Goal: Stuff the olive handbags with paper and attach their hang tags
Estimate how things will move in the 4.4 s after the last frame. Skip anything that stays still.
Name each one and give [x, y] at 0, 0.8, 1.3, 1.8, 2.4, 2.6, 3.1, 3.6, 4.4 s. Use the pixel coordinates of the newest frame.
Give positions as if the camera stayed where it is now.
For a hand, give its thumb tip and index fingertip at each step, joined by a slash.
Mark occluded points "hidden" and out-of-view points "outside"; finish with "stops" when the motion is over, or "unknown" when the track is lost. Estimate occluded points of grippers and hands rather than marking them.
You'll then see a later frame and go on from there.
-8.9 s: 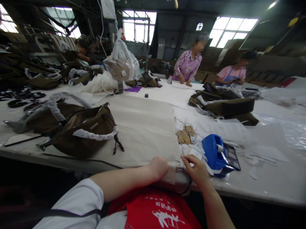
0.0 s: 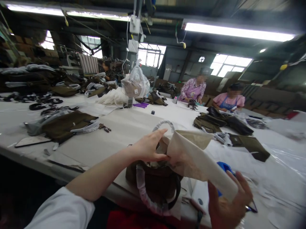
olive handbag with wrapped handles: [154, 183] [160, 175] [154, 163] [154, 189] [154, 193] [155, 194] [159, 186] [161, 186] [164, 175]
beige stuffing paper sheet: [186, 156] [187, 169] [176, 157] [166, 175] [175, 180] [176, 184] [171, 175] [154, 168] [165, 164]
left hand: [168, 159]/[168, 134] [177, 175]/[180, 178] [172, 177]/[181, 170] [164, 177]/[161, 161] [169, 190]/[169, 157] [176, 212]/[177, 162] [168, 173]/[170, 160] [176, 184]/[176, 182] [156, 200]/[162, 171]
right hand: [206, 182]/[228, 172] [192, 163]/[192, 154] [173, 162]/[170, 153] [168, 167]/[165, 167] [195, 175]/[195, 163] [184, 178]/[183, 172] [186, 177]/[183, 166] [187, 175]/[184, 164] [172, 187]/[170, 165]

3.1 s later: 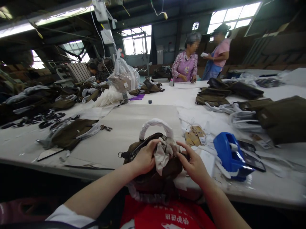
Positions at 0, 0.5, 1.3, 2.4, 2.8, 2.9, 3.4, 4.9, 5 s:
olive handbag with wrapped handles: [153, 167] [156, 166] [157, 156] [154, 155] [153, 150] [154, 151] [157, 148] [163, 146] [163, 147]
beige stuffing paper sheet: [164, 155] [150, 152] [156, 146] [149, 138] [153, 137] [154, 138] [158, 136] hidden hidden
left hand: [160, 154]/[161, 142] [172, 162]/[173, 160] [149, 178]/[154, 153] [147, 143]/[145, 141] [149, 140]/[143, 144] [149, 140]/[143, 144] [133, 142]/[135, 128] [186, 136]/[185, 140] [186, 136]/[183, 139]
right hand: [178, 153]/[176, 144] [177, 151]/[176, 142] [166, 165]/[162, 147] [158, 147]/[156, 147] [156, 147]/[156, 146] [156, 148]/[156, 147] [166, 149]/[165, 149] [192, 135]/[189, 142] [192, 136]/[189, 142]

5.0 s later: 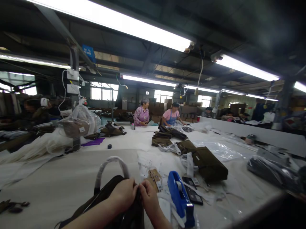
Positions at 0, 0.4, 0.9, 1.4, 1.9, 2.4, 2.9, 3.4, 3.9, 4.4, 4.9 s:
olive handbag with wrapped handles: [112, 207] [113, 210] outside [92, 222] [92, 220] [90, 218] [90, 213] [79, 221] [84, 225] outside outside
left hand: [136, 184]/[135, 189] [134, 190]/[133, 187] [95, 204]/[103, 202] [43, 211]/[55, 204] [44, 204]/[49, 198] [43, 214]/[51, 198] outside/[80, 224] [76, 216]/[76, 210] [83, 214]/[83, 214] [64, 189]/[60, 212] [64, 198]/[57, 218]
right hand: [140, 183]/[140, 191] [138, 188]/[137, 193] [137, 186]/[139, 189] [130, 190]/[134, 191] [129, 187]/[133, 188] [131, 186]/[134, 182] outside/[96, 226] [114, 207]/[113, 203] [118, 194]/[117, 207] [118, 189]/[120, 181] [99, 189]/[101, 199]

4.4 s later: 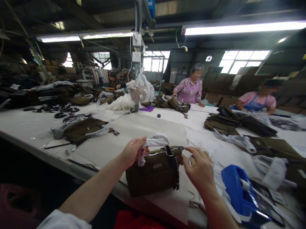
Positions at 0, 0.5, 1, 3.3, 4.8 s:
olive handbag with wrapped handles: [153, 172] [153, 180] [154, 189] [160, 184] [148, 191]
left hand: [147, 136]/[144, 149] [148, 142]/[144, 152] [159, 157]/[159, 157] unknown
right hand: [182, 155]/[182, 149] [168, 147]/[167, 155] [169, 155]/[171, 165] [185, 196]/[170, 179] [170, 165]/[168, 155]

